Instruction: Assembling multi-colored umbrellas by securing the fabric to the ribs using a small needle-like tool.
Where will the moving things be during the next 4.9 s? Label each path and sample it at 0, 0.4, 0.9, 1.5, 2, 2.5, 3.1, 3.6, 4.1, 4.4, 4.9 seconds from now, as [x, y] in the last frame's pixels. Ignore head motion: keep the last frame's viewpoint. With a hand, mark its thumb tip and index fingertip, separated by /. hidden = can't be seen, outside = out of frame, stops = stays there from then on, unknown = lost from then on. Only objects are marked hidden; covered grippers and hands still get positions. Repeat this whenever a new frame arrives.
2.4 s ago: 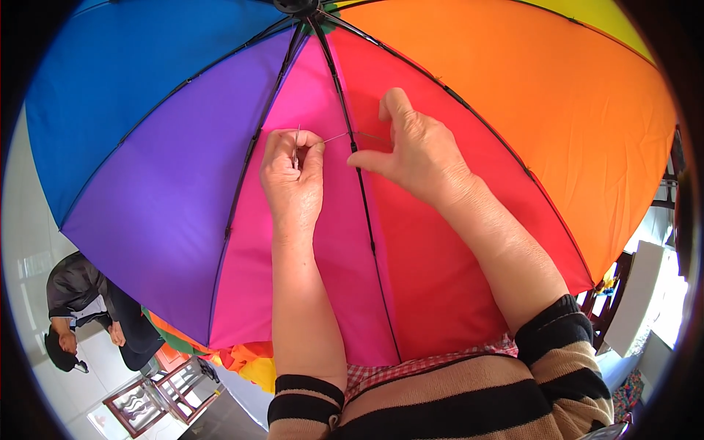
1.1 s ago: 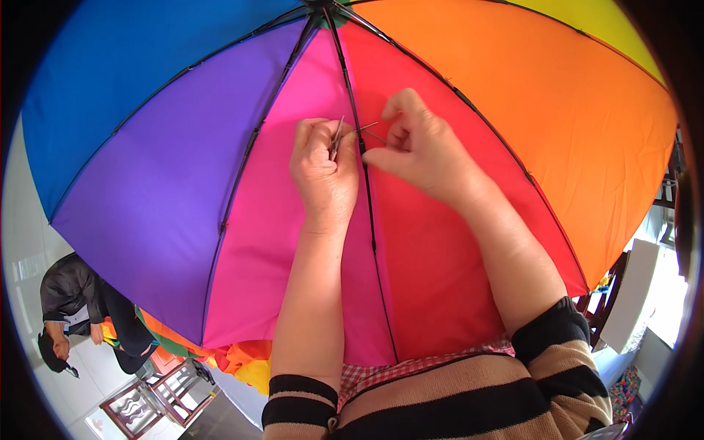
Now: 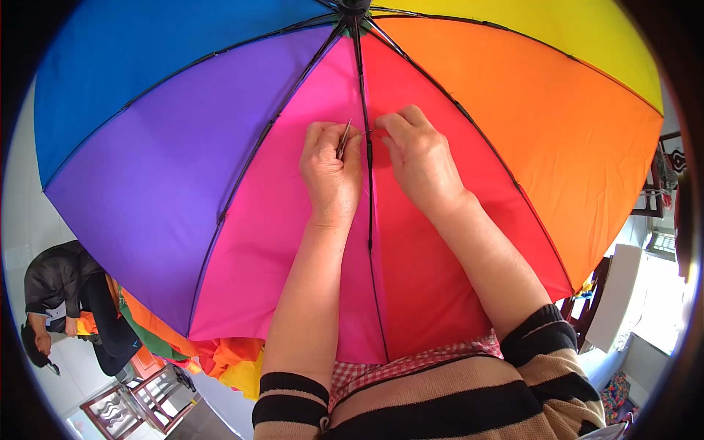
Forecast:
rainbow umbrella: [352, 121] [349, 123] [347, 112] [352, 111] [349, 117] [347, 113] [357, 154] [357, 182] [356, 189] stops
metal thread snips: [343, 141] [341, 146] [366, 135] [306, 118] [368, 130] [357, 129] [375, 240] [332, 250] [319, 250] [316, 250] [320, 256]
sewing needle with thread: [375, 130] [435, 106] [470, 115] hidden hidden [475, 90] [415, 197] [379, 254] [374, 254] [364, 249] [351, 252]
left hand: [351, 139]/[351, 137] [363, 146]/[344, 122] [366, 137]/[367, 125] [344, 109]/[342, 117] [363, 133]/[361, 127] [338, 139]/[336, 131] [369, 247]/[352, 241] [362, 256]/[357, 253] [352, 257]/[354, 253] [350, 253]/[353, 250] [340, 249]/[345, 256]
right hand: [394, 143]/[386, 132] [439, 105]/[438, 105] [468, 122]/[470, 128] [372, 131]/[369, 121] [449, 94]/[445, 98] [486, 88]/[478, 91] [428, 243]/[423, 242] [397, 255]/[396, 251] [391, 255]/[392, 252] [382, 249]/[381, 246] [383, 247]/[381, 241]

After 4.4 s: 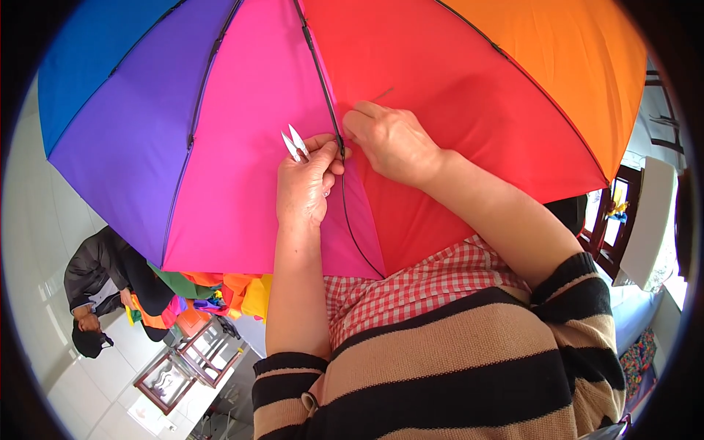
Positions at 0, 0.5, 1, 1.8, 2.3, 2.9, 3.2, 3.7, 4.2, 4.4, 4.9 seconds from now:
sewing needle with thread: [345, 137] [334, 143] [347, 135] [348, 134] [348, 136] [348, 137] [347, 139] [360, 131] [356, 139] [355, 140] [333, 145]
left hand: [333, 144]/[337, 142] [321, 141]/[328, 147] [329, 135]/[336, 144] [320, 138]/[327, 146] [320, 140]/[327, 147] [319, 142]/[327, 147] [327, 141]/[333, 144] [335, 144]/[334, 139] [332, 144]/[336, 139] [332, 142]/[336, 138] [320, 141]/[326, 149]
right hand: [366, 136]/[363, 132] [364, 131]/[360, 124] [364, 132]/[362, 126] [363, 133]/[362, 129] [364, 135]/[362, 129] [363, 136]/[361, 129] [358, 139]/[359, 132] [379, 141]/[382, 134] [376, 137]/[381, 134] [369, 136]/[372, 133] [374, 135]/[362, 120]

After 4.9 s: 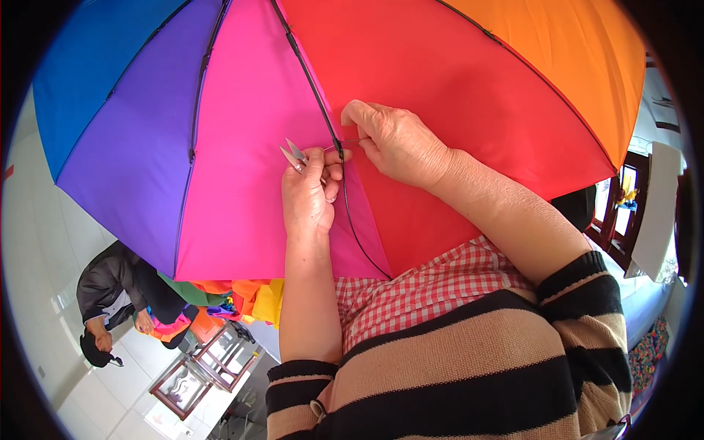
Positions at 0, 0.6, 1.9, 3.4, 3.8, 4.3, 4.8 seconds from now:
rainbow umbrella: [317, 86] [315, 86] [317, 89] [323, 82] [321, 83] [259, 11] [259, 11]
metal thread snips: [296, 157] [296, 158] [308, 154] [329, 150] [356, 138] [341, 148] [202, 297]
sewing needle with thread: [330, 148] [345, 142] [346, 87] hidden hidden [385, 67] hidden
left hand: [316, 146]/[323, 153] [323, 146]/[331, 149] [343, 149]/[326, 139] [348, 137]/[337, 128] [348, 145]/[349, 137] [330, 155]/[327, 141] [285, 286]/[307, 278]
right hand: [370, 135]/[356, 121] [365, 143]/[349, 130] [359, 101]/[363, 103] [369, 119]/[370, 114] [388, 76]/[394, 78] [387, 63]/[389, 74] [380, 70]/[385, 76]

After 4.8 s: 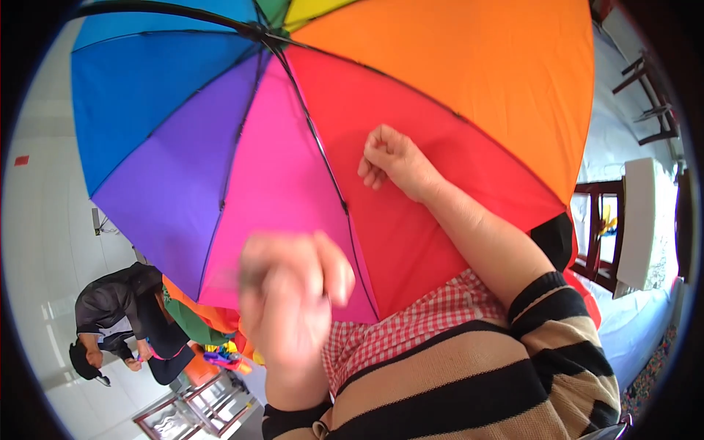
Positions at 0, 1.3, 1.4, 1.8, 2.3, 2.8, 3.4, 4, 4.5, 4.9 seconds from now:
rainbow umbrella: [319, 110] [319, 110] [319, 110] [319, 110] [282, 87] [285, 84] [302, 58] [289, 56] [263, 76] [166, 175]
metal thread snips: [244, 275] outside outside [214, 346] [289, 182] hidden hidden hidden [379, 224] [317, 166]
right hand: [365, 146]/[370, 151] [361, 150]/[365, 153] [358, 148]/[363, 151] [358, 151]/[361, 154] [375, 145]/[378, 146] [432, 204]/[434, 200] [591, 287]/[590, 288] [641, 259]/[642, 252] outside unknown

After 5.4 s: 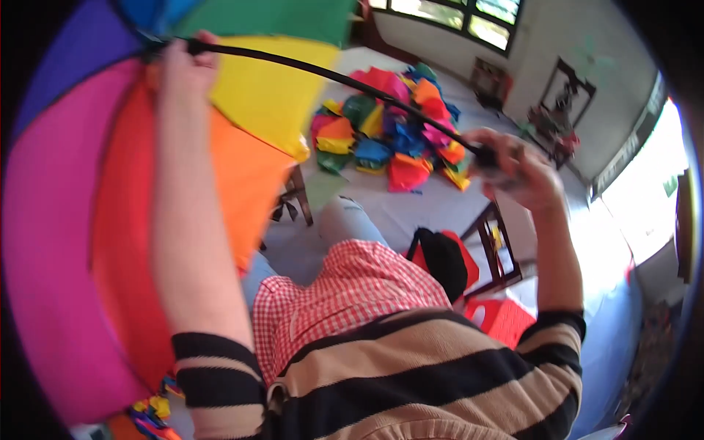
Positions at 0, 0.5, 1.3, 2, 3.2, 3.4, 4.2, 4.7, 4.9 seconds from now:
rainbow umbrella: [148, 143] [96, 132] [250, 124] [362, 40] hidden hidden hidden hidden hidden
rainbow umbrella: hidden hidden hidden [167, 292] [167, 292] [167, 292] [112, 234] [154, 256] [190, 238]
left hand: [175, 37]/[191, 33] [83, 37]/[112, 21] [297, 170]/[308, 181] [277, 299]/[281, 295] [211, 335]/[215, 334] [189, 343]/[179, 344] [52, 182]/[49, 186] [68, 157]/[77, 147] [85, 187]/[94, 174]
right hand: [521, 152]/[486, 165] [398, 230]/[422, 212] [318, 181]/[312, 161] [397, 76]/[397, 76] [185, 132]/[205, 213] [190, 154]/[201, 220] [304, 196]/[316, 208] [268, 270]/[255, 269] [290, 274]/[272, 288]

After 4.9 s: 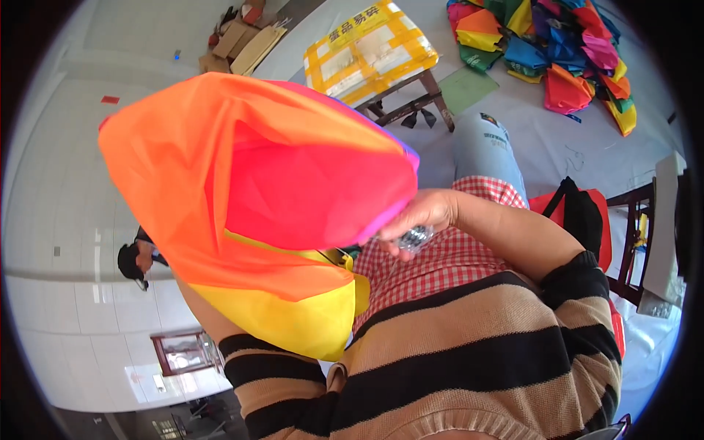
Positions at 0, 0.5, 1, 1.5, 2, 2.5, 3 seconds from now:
rainbow umbrella: [264, 203] [378, 54] [375, 6] outside [304, 162] [287, 181] [308, 14]
left hand: [152, 190]/[159, 169] [323, 181]/[315, 149] [301, 170]/[286, 163] [278, 190]/[278, 185] [263, 209]/[259, 198] [311, 229]/[314, 222] [351, 169]/[362, 164]
right hand: [378, 238]/[364, 240] [399, 135]/[392, 133] outside/[469, 58] [526, 9]/[532, 10] [425, 162]/[416, 131] [340, 217]/[329, 193] [370, 52]/[356, 27]

